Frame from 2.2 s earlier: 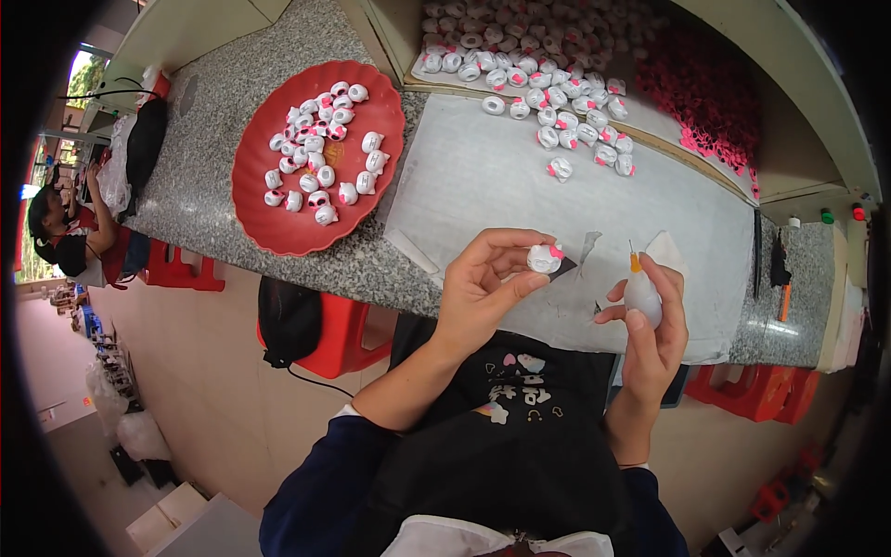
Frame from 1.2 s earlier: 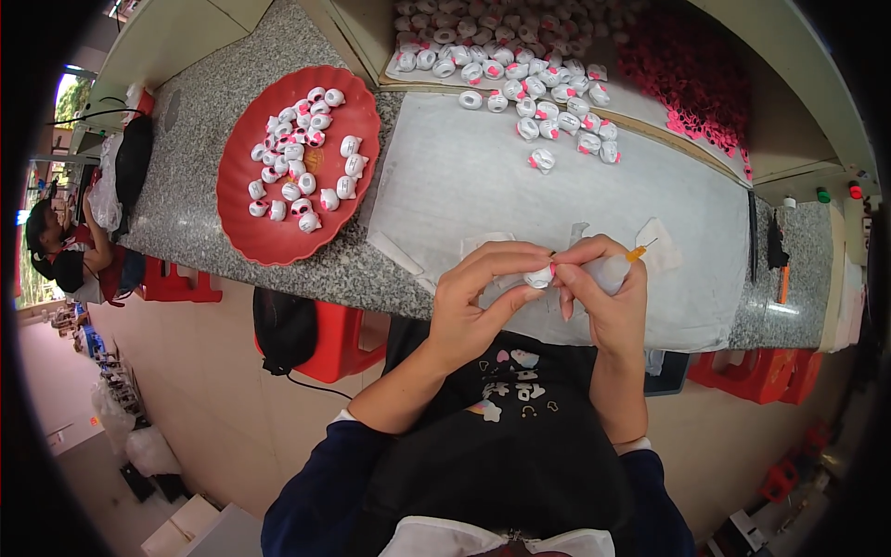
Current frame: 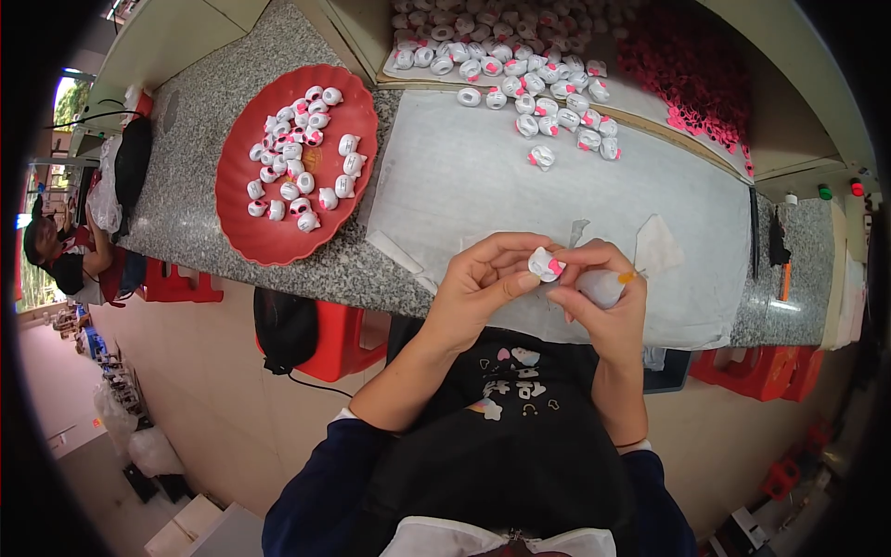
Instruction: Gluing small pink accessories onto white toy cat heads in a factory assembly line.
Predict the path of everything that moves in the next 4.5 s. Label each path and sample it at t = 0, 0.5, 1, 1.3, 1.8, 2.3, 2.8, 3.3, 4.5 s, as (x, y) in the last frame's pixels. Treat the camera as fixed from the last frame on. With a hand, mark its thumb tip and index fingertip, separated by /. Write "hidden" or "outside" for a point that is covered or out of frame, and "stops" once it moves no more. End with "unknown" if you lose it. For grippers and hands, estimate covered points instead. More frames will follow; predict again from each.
white toy cat head: (544, 265) (554, 267) (549, 267) (555, 266) (535, 257) (654, 272) (801, 243) (795, 227) (795, 227)
white toy cat head: (542, 156) (542, 156) (542, 156) (542, 156) (542, 156) (542, 156) (523, 161) (518, 212) (529, 252)
glue bottle with orange nozzle: (601, 285) (592, 296) (589, 295) (600, 288) (632, 283) (657, 303) (802, 250) (806, 243) (640, 325)
left hand: (536, 278)/(547, 241) (542, 260)/(548, 243) (543, 266)/(551, 248) (549, 284)/(555, 245) (536, 281)/(531, 237) (580, 253)/(590, 217) (532, 171)/(553, 154) (540, 227)/(544, 204) (526, 276)/(518, 226)
right hand: (555, 285)/(563, 265) (552, 279)/(563, 255) (553, 281)/(562, 258) (566, 286)/(589, 247) (602, 295)/(627, 262) (628, 286)/(647, 263) (790, 243)/(798, 246) (791, 238)/(804, 237) (616, 343)/(663, 318)

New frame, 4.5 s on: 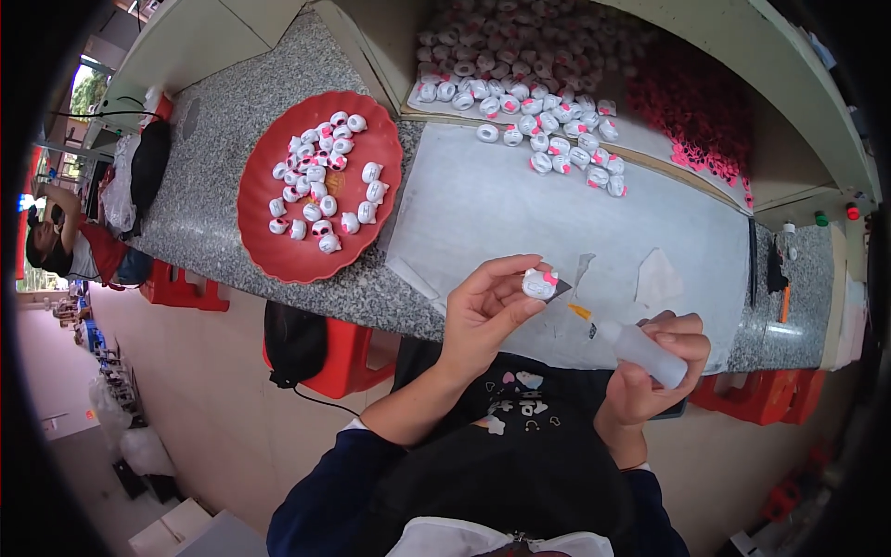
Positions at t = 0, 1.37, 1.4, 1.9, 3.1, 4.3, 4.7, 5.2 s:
white toy cat head: (540, 283) (549, 292) (549, 292) (549, 291) (532, 262) (543, 301) (555, 317) (561, 310)
glue bottle with orange nozzle: (640, 351) (620, 368) (620, 368) (619, 370) (695, 237) (603, 322) stops
left hand: (538, 305)/(532, 259) (547, 315)/(545, 265) (548, 315)/(545, 265) (543, 312)/(551, 274) (529, 287)/(526, 241) (536, 322)/(540, 286) (536, 331)/(551, 300) (542, 324)/(556, 289)
right hand: (618, 367)/(662, 345) (585, 391)/(645, 364) (584, 391)/(645, 364) (585, 388)/(640, 365) (672, 222)/(675, 216) (561, 322)/(580, 301) (550, 332)/(560, 296) (559, 328)/(566, 296)

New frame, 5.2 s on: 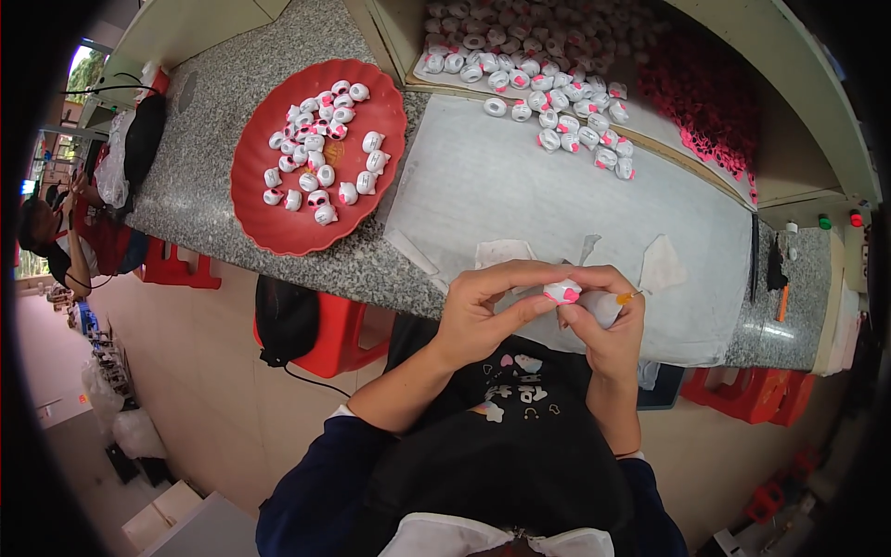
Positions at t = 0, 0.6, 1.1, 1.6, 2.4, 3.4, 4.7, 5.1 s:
white toy cat head: (562, 291) (560, 303) (532, 274) (542, 284) (499, 212) hidden (333, 153) (333, 153)
glue bottle with orange nozzle: (603, 306) (605, 305) (677, 281) (584, 340) (733, 279) (710, 276) stops
white wiping tissue: (663, 265) (663, 265) (656, 268) (552, 296) (647, 250) stops
smartphone in brown case: hidden hidden hidden hidden hidden hidden (490, 250) (503, 234)
left hand: (545, 304)/(561, 268) (544, 320)/(559, 291) (529, 298)/(527, 264) (536, 299)/(537, 267) (476, 219)/(489, 192) (311, 153)/(381, 141) (392, 209)/(523, 194) (427, 224)/(502, 216)
right hand: (561, 309)/(570, 275) (561, 320)/(567, 284) (666, 277)/(671, 264) (557, 305)/(565, 295) (722, 273)/(740, 257) unknown

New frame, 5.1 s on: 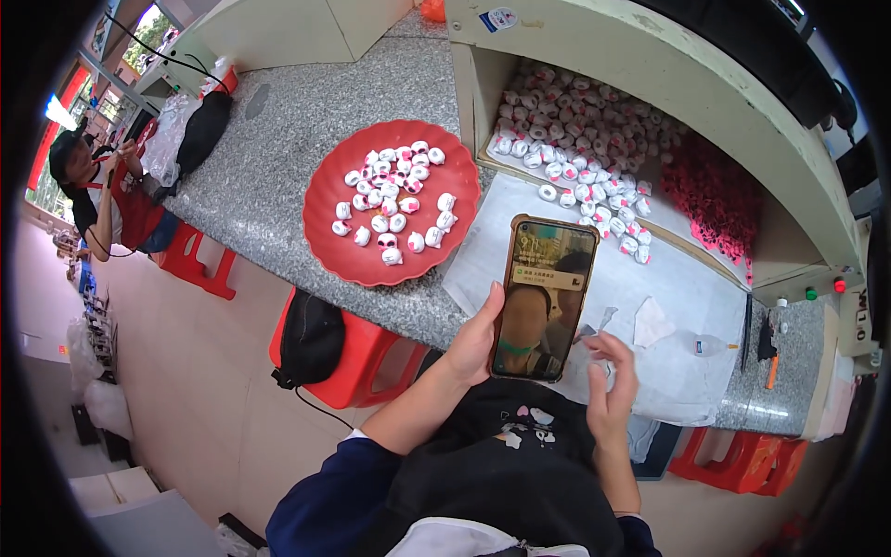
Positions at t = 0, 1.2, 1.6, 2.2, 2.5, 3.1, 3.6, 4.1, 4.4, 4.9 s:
smartphone in brown case: (544, 298) (549, 308) (551, 310) (565, 321) (557, 317) stops
right hand: (596, 364)/(602, 335) (593, 356)/(603, 327) (592, 358)/(601, 331) (606, 361)/(629, 326) (595, 373)/(619, 342) (615, 355)/(638, 318) (608, 365)/(633, 333) (616, 353)/(639, 316) (608, 356)/(633, 318) (604, 356)/(627, 322)

